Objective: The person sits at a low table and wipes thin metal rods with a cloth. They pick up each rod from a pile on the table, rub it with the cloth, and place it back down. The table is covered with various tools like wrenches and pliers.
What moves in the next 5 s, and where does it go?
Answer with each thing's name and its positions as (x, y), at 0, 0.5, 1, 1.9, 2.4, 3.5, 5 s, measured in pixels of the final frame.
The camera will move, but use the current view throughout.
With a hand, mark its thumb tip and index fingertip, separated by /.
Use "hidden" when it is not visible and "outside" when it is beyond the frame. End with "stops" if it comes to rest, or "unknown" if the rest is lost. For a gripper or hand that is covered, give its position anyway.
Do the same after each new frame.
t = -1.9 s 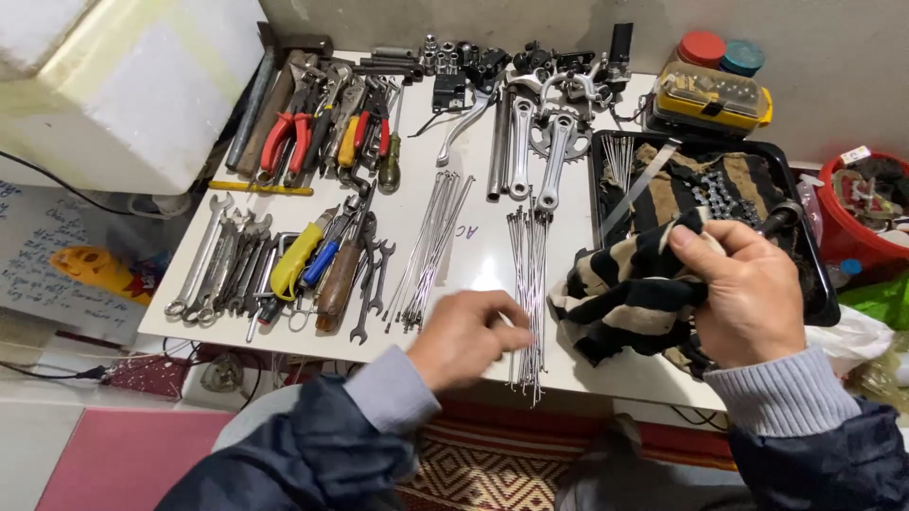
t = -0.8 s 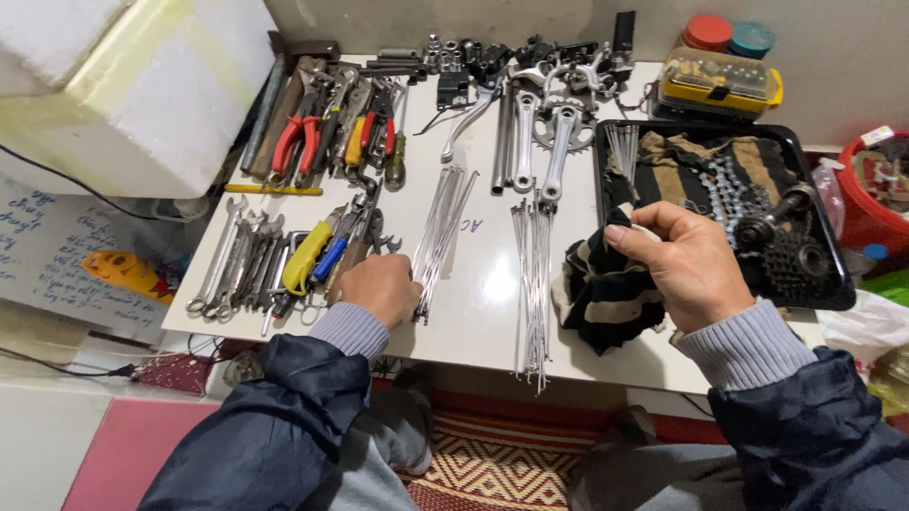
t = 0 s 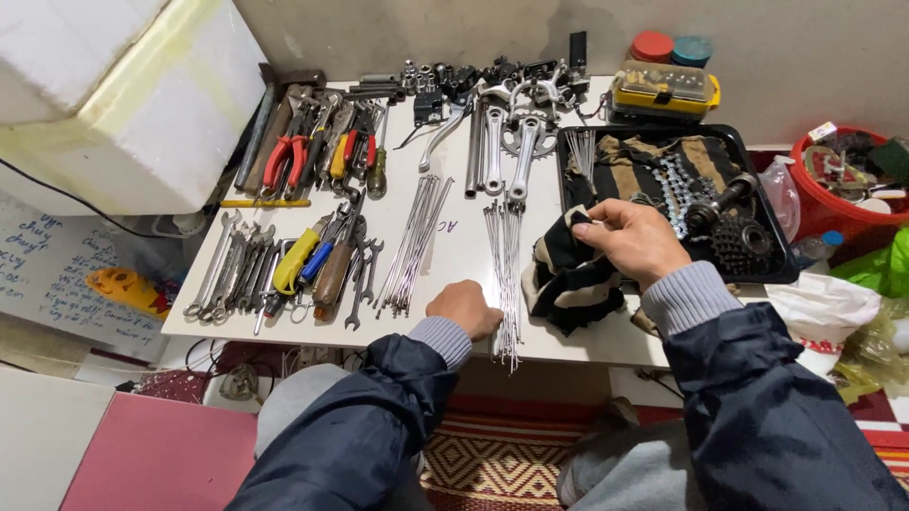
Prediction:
black and beige striped cloth: (571, 275) (587, 252) (583, 247) (534, 252) (545, 240) (578, 233) (535, 264)
thin metal spoke: hidden hidden (490, 273) (538, 172) (563, 180) (569, 224) (554, 174)
left hand: (495, 313)/(476, 314) (496, 307)/(478, 306) (489, 290)/(494, 291) (520, 250)/(527, 246) (519, 253)/(528, 250) (524, 284)/(523, 281) (521, 256)/(527, 255)
right hand: (570, 232)/(574, 226) (611, 189)/(613, 191) (613, 169)/(616, 178) (509, 233)/(526, 218) (526, 191)/(542, 187) (615, 159)/(619, 153) (525, 228)/(535, 231)

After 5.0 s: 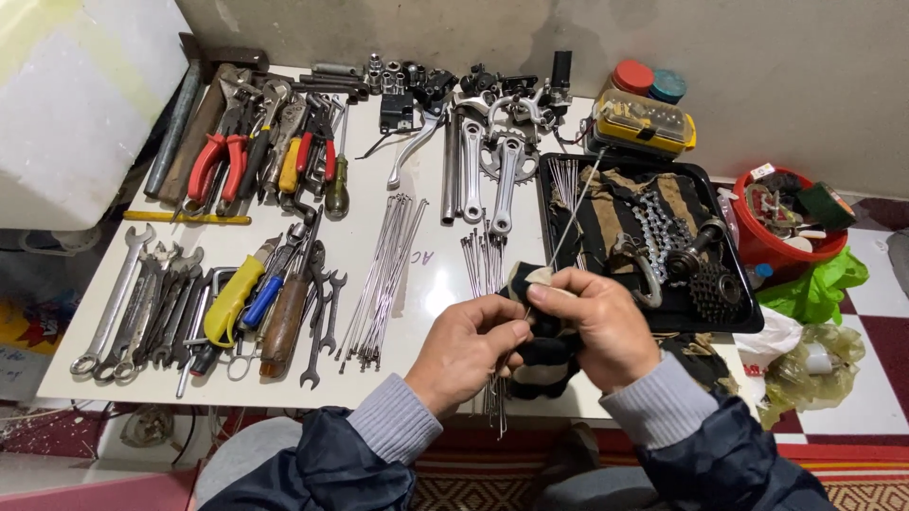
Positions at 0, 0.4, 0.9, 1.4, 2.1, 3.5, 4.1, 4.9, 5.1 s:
black and beige striped cloth: (541, 334) (591, 296) (550, 326) (590, 292) (569, 304) (584, 300) (568, 306) (560, 329) (570, 302)
thin metal spoke: (567, 233) (586, 301) (574, 238) (589, 301) (582, 279) (579, 301) (587, 273) (571, 246) (546, 243)
left hand: (527, 327)/(530, 321) (542, 375)/(535, 359) (535, 340)/(541, 336) (548, 380)/(537, 371) (542, 362)/(556, 366) (540, 361)/(542, 356) (549, 361)/(547, 355) (529, 335)/(544, 317) (519, 320)/(531, 307)
right hand: (531, 291)/(540, 294) (635, 223)/(636, 235) (551, 287)/(557, 289) (638, 228)/(644, 232) (590, 258)/(591, 257) (616, 244)/(618, 249) (586, 258)/(592, 257) (561, 279)/(563, 277) (608, 255)/(615, 248)

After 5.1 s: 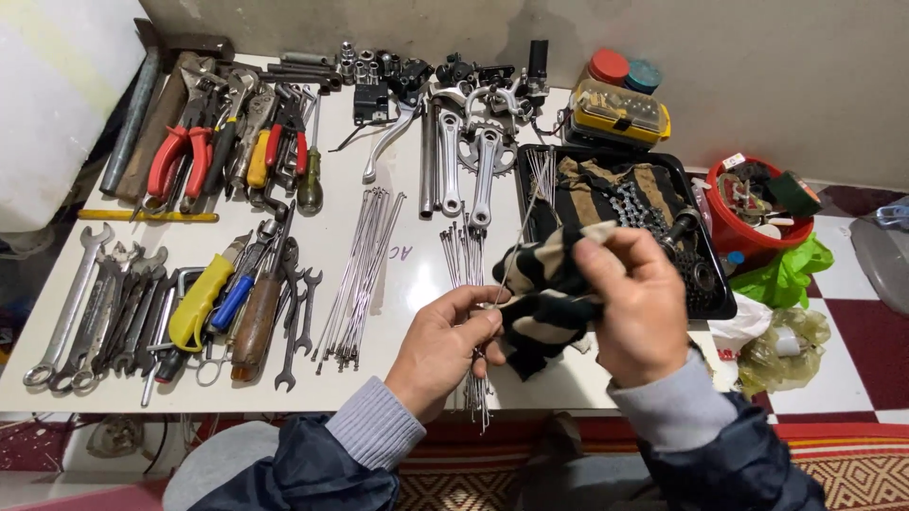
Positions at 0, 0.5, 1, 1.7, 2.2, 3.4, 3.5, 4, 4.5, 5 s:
black and beige striped cloth: (548, 295) (545, 288) (535, 301) (559, 287) (577, 273) (590, 276) (589, 279) (585, 279) (555, 292) (534, 315)
thin metal spoke: (523, 236) (568, 249) (558, 250) (550, 277) (553, 278) (569, 290) (563, 285) (563, 293) (552, 287) (523, 272)
left hand: (497, 315)/(509, 301) (512, 331)/(524, 315) (507, 329)/(521, 316) (491, 335)/(502, 322) (487, 353)/(511, 333) (499, 354)/(528, 350) (498, 350)/(525, 344) (503, 350)/(534, 348) (511, 343)/(539, 337) (489, 290)/(487, 277)
right hand: (584, 247)/(591, 240) (568, 234)/(579, 222) (552, 256)/(569, 241) (616, 220)/(628, 212) (628, 217)/(643, 204) (669, 203)/(685, 200) (666, 212)/(676, 208) (648, 210)/(669, 202) (598, 235)/(584, 225) (542, 282)/(552, 253)

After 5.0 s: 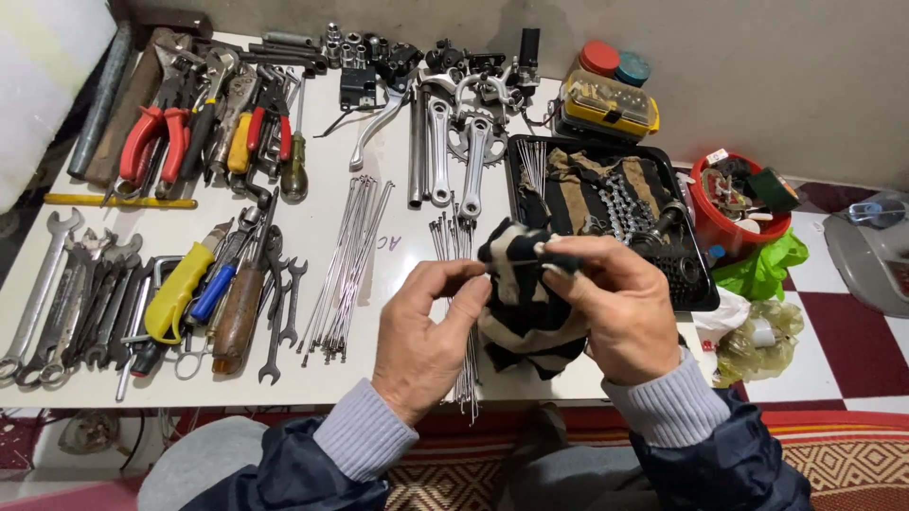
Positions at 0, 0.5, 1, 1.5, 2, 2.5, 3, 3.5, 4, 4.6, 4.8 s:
black and beige striped cloth: (528, 305) (504, 281) (514, 309) (571, 277) (521, 314) (569, 283) (565, 285) (572, 284) (568, 279) (553, 291) (534, 301)
thin metal spoke: (518, 263) (510, 355) (558, 199) (566, 277) (574, 231) (559, 276) (558, 271) (558, 278) (555, 276) (560, 269) (560, 262)
left hand: (484, 280)/(481, 267) (529, 345)/(530, 358) (501, 307)/(519, 299) (509, 350)/(521, 351) (502, 324)/(507, 312) (503, 342)/(510, 336) (490, 314)/(497, 317) (490, 317)/(502, 324) (491, 316)/(503, 324) (499, 320)/(509, 334) (500, 318)/(512, 329)
right hand: (537, 272)/(548, 243) (522, 292)/(508, 272) (520, 294)/(532, 276) (630, 207)/(650, 204) (525, 281)/(546, 254) (636, 215)/(654, 202) (639, 216)/(643, 215) (638, 209)/(648, 200) (629, 214)/(647, 205) (608, 237)/(612, 233) (572, 241)/(577, 223)

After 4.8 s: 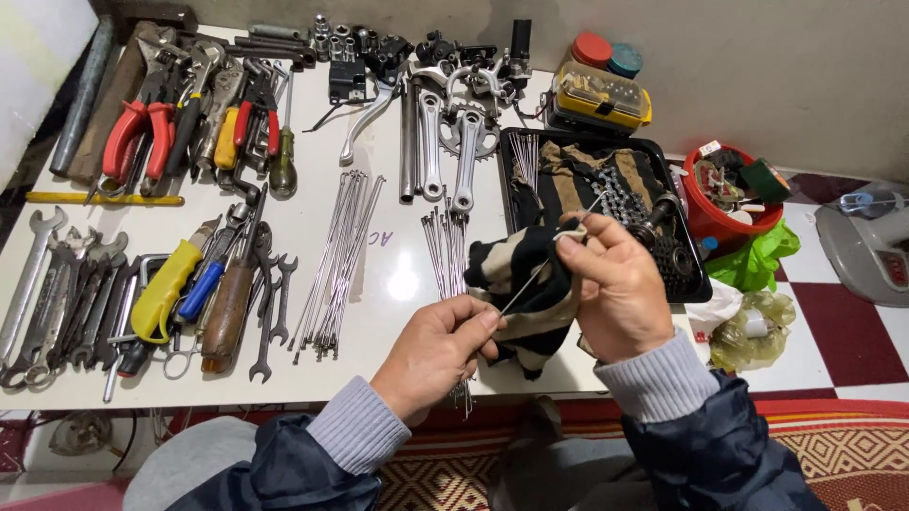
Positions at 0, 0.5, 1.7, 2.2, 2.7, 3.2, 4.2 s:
black and beige striped cloth: (525, 295) (567, 277) (511, 311) (556, 281) (519, 307) (505, 322) (521, 293)
thin metal spoke: (551, 255) (557, 276) (564, 233) (547, 273) (570, 231) (584, 185) (577, 205)
left hand: (492, 313)/(504, 323) (487, 327)/(498, 329) (489, 308)/(496, 309) (490, 324)/(492, 321) (484, 328)/(489, 320) (492, 324)/(493, 312) (518, 323)/(526, 325)
right hand: (563, 235)/(568, 216) (643, 206)/(649, 199) (508, 277)/(529, 246) (620, 208)/(632, 199) (534, 264)/(552, 241) (493, 296)/(512, 269) (544, 261)/(571, 245)

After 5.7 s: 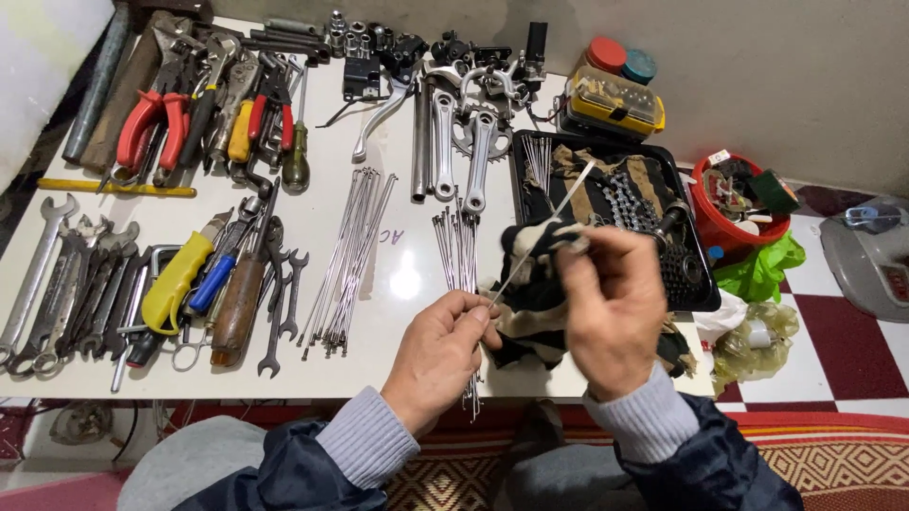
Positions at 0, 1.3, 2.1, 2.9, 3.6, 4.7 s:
thin metal spoke: (543, 233) (492, 300) (476, 282) (357, 254) hidden hidden
left hand: (485, 311)/(502, 318) (447, 338)/(453, 351) (381, 322)/(394, 321) (329, 283)/(333, 285) (476, 334)/(445, 351) (459, 320)/(447, 334)
right hand: (567, 252)/(582, 234) (561, 261)/(545, 253) (576, 255)/(563, 233) (589, 262)/(578, 246) (573, 267)/(557, 248) (572, 262)/(558, 247)

